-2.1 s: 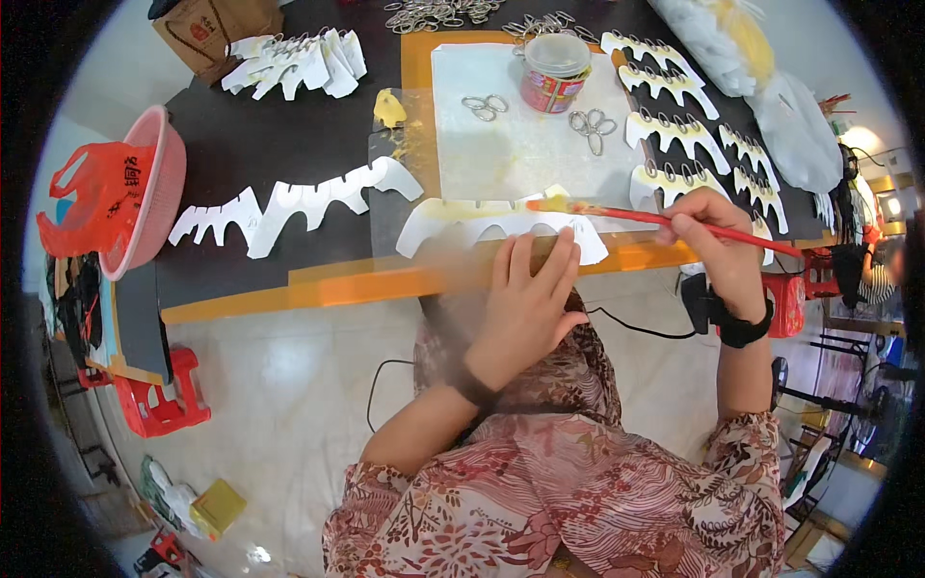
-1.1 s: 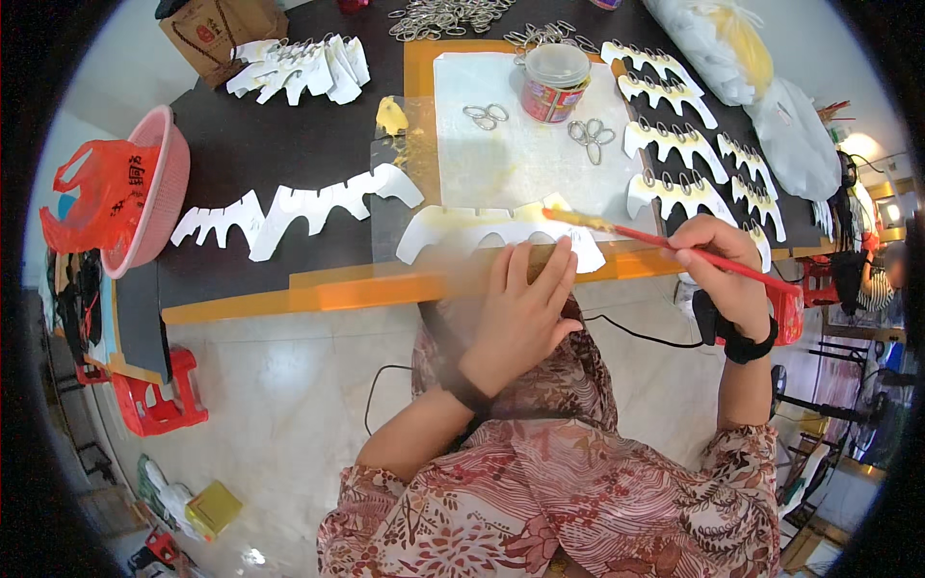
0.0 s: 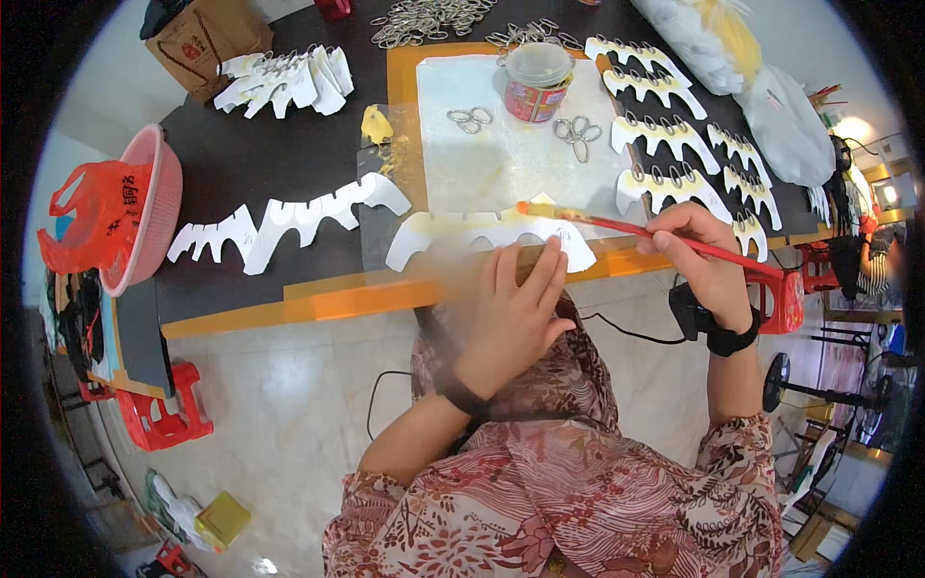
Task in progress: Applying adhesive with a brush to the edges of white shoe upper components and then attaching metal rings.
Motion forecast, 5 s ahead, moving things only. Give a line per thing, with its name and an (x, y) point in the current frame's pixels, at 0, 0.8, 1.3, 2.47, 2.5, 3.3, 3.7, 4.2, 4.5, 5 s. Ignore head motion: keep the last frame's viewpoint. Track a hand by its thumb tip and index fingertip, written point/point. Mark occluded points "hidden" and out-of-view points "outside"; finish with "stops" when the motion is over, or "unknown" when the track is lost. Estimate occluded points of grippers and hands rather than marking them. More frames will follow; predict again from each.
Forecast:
red-handled glue brush: (650, 234) (676, 235) (678, 226) (594, 217) (594, 219) (615, 225) (626, 226) (664, 224) (650, 221) (671, 210)
left hand: (565, 327)/(562, 260) (568, 327)/(565, 263) (571, 324)/(565, 259) (520, 310)/(489, 261) (519, 309)/(487, 261) (510, 309)/(483, 259) stops
right hand: (662, 237)/(659, 235) (679, 232)/(677, 232) (679, 220)/(679, 226) (610, 212)/(603, 213) (603, 214)/(597, 215) (616, 223)/(614, 225) (628, 223)/(628, 227) (667, 221)/(664, 222) (667, 217)/(662, 217) (679, 210)/(674, 212)

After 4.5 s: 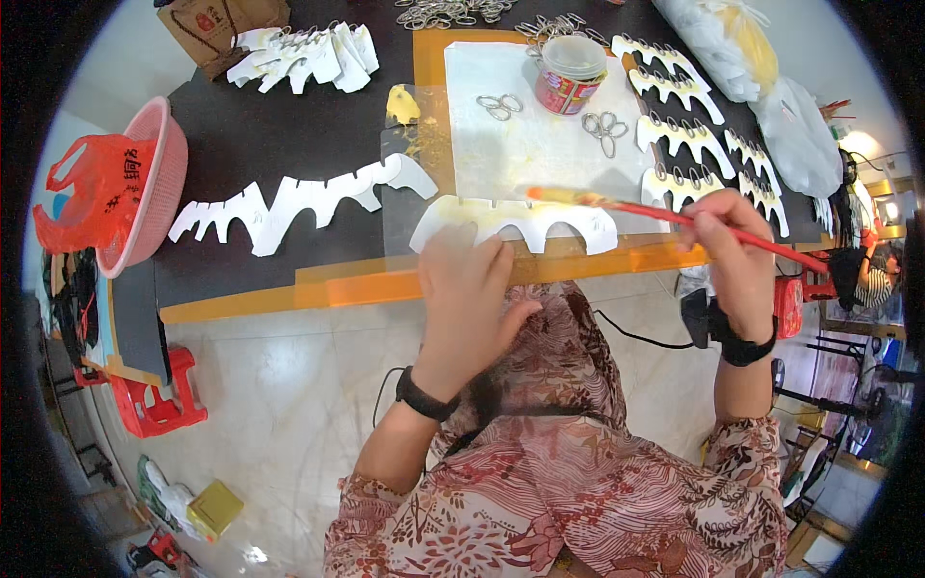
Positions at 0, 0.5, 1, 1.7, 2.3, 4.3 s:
red-handled glue brush: (679, 220) (699, 211) (680, 204) (610, 216) (602, 203) (709, 200)
right hand: (697, 218)/(691, 217) (708, 211)/(702, 213) (706, 209)/(695, 203) (610, 214)/(606, 213) (601, 197)/(597, 200) (735, 191)/(721, 195)

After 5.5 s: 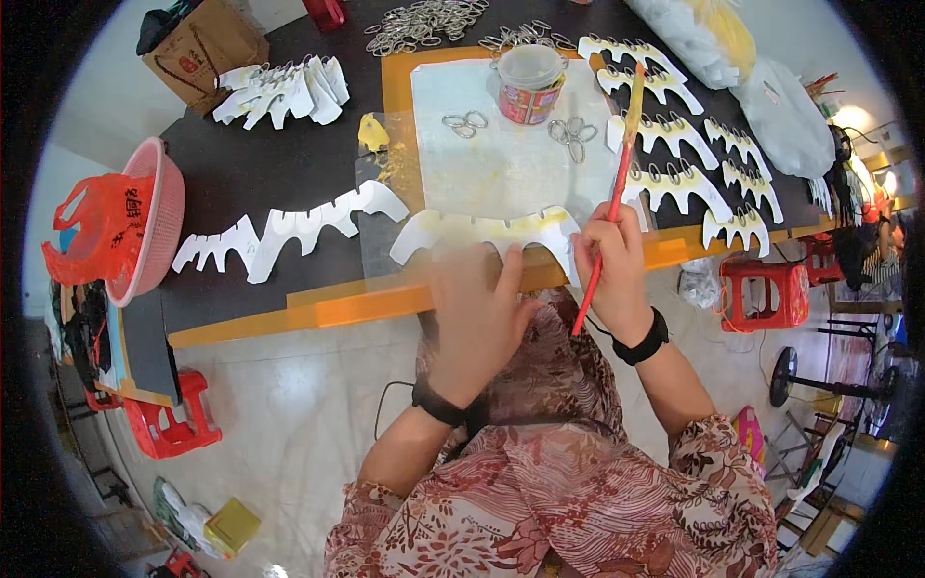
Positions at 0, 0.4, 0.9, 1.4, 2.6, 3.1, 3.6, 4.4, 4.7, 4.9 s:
red-handled glue brush: (616, 199) (613, 208) (636, 283) (637, 281) (616, 144) (634, 179) (674, 190) (759, 225) (852, 258) (853, 256)
white notched shoe upper piece: (322, 217) (322, 217) (322, 217) (322, 217) (322, 217) (330, 211) (267, 149) (606, 265) (724, 236) (729, 216)
left hand: (529, 303)/(517, 252) (574, 316)/(572, 262) (573, 323)/(572, 266) (573, 322)/(568, 266) (541, 307)/(526, 258) (301, 245)/(302, 239) (238, 186)/(248, 176) (585, 355)/(589, 330) (436, 277)/(415, 254) (421, 265)/(401, 254)
right hand: (583, 244)/(584, 234) (587, 245)/(589, 234) (661, 306)/(648, 289) (654, 306)/(646, 294) (695, 201)/(665, 173) (695, 245)/(670, 205) (720, 258)/(697, 216) (691, 306)/(731, 307) (796, 295)/(820, 301) (808, 287)/(833, 287)

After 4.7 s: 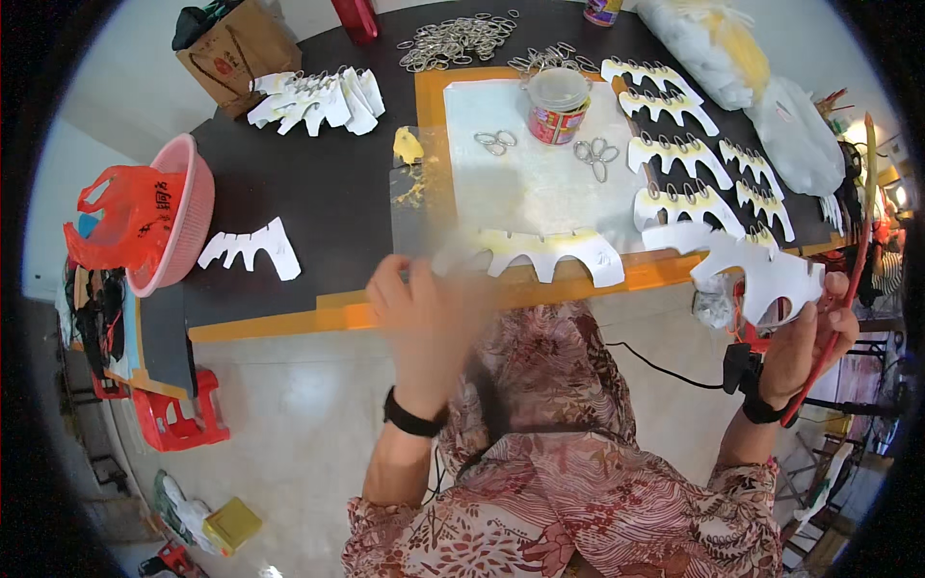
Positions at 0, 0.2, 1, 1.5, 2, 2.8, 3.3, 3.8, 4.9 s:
red-handled glue brush: (858, 272) (859, 269) (722, 167) (669, 204) (662, 229) (623, 259) (656, 258) (736, 235) (631, 96)
white notched shoe upper piece: (530, 247) (525, 247) (343, 263) stops
white notched shoe upper piece: (737, 253) (742, 234) (587, 217) (572, 255) (551, 250) (550, 253) (548, 252) (549, 253) (586, 243)
left hand: (462, 287)/(444, 264) (448, 275)/(429, 263) (270, 289)/(266, 298) (481, 325)/(468, 286) (565, 326)/(551, 271) (555, 328)/(550, 273) (556, 329)/(560, 276) (564, 328)/(558, 277) (545, 122)/(524, 68)
right hand: (805, 310)/(828, 314) (817, 301)/(840, 300) (668, 238)/(704, 231) (643, 260)/(657, 251) (695, 291)/(656, 253) (658, 257)/(648, 261) (693, 261)/(682, 258) (762, 259)/(756, 251) (609, 96)/(611, 104)

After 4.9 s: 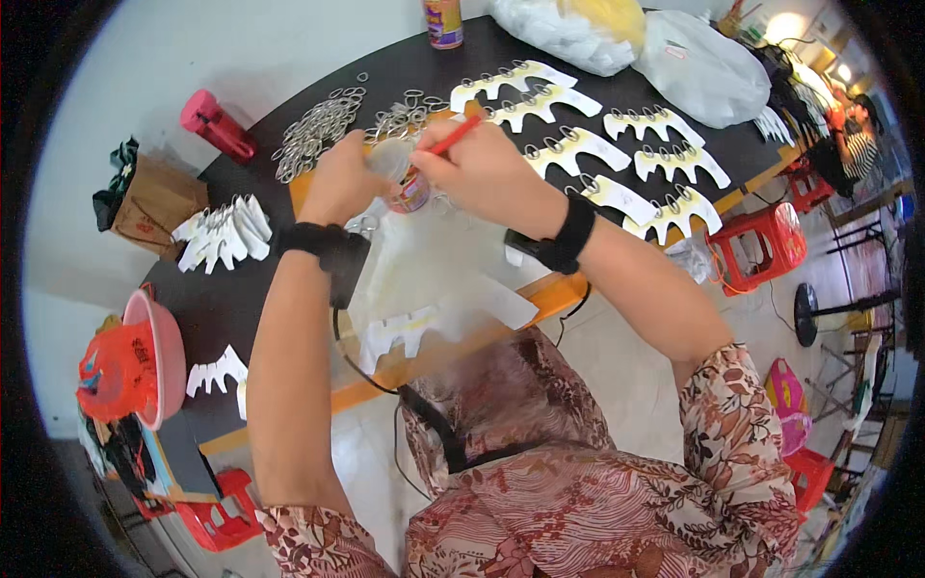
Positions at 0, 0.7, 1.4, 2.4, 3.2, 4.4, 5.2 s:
red-handled glue brush: (445, 143) (548, 125) (549, 157) (571, 154) (589, 104) (498, 291) (498, 285)
white notched shoe upper piece: (441, 314) (441, 314) (441, 314) (449, 304) (454, 305) (460, 297) (460, 299)
left hand: (395, 194)/(366, 146) (408, 188)/(368, 157) (367, 342)/(338, 301) (448, 393)/(425, 365) (457, 381)/(415, 345) (477, 379)/(436, 339) (474, 378)/(437, 338)
right hand: (418, 159)/(430, 161) (561, 98)/(553, 124) (585, 167)/(556, 153) (586, 148)/(569, 143) (607, 142)/(585, 107) (516, 285)/(498, 281) (498, 279)/(485, 280)

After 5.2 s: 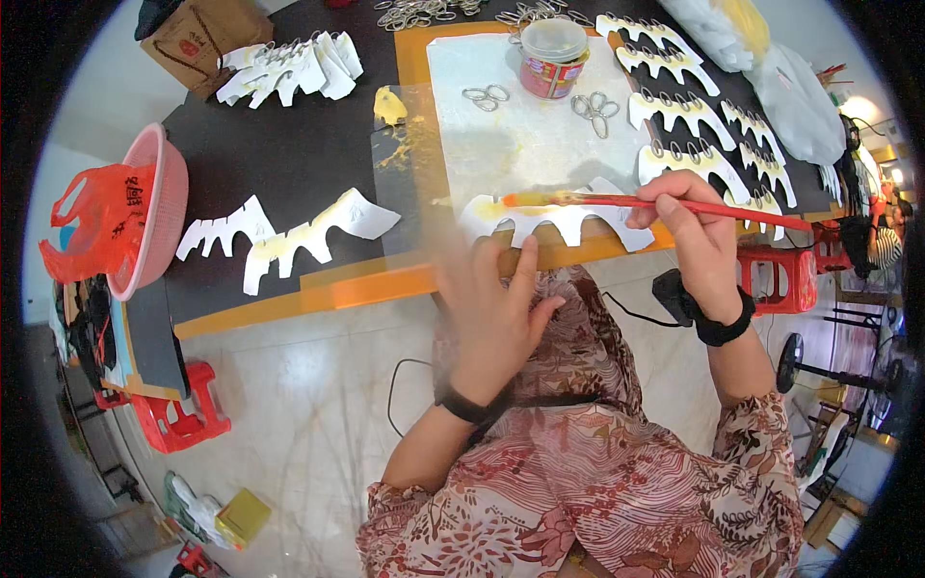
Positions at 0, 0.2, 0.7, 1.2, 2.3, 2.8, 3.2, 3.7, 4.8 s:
red-handled glue brush: (658, 204) (639, 207) (668, 204) (665, 210) (693, 215) (687, 224) (691, 214) (698, 217) (696, 220)
right hand: (660, 198)/(642, 194) (639, 206)/(622, 202) (654, 203)/(636, 199) (657, 207)/(642, 205) (682, 210)/(667, 208) (677, 217)/(662, 215) (676, 208)/(662, 209) (691, 209)/(675, 207) (687, 217)/(674, 217)

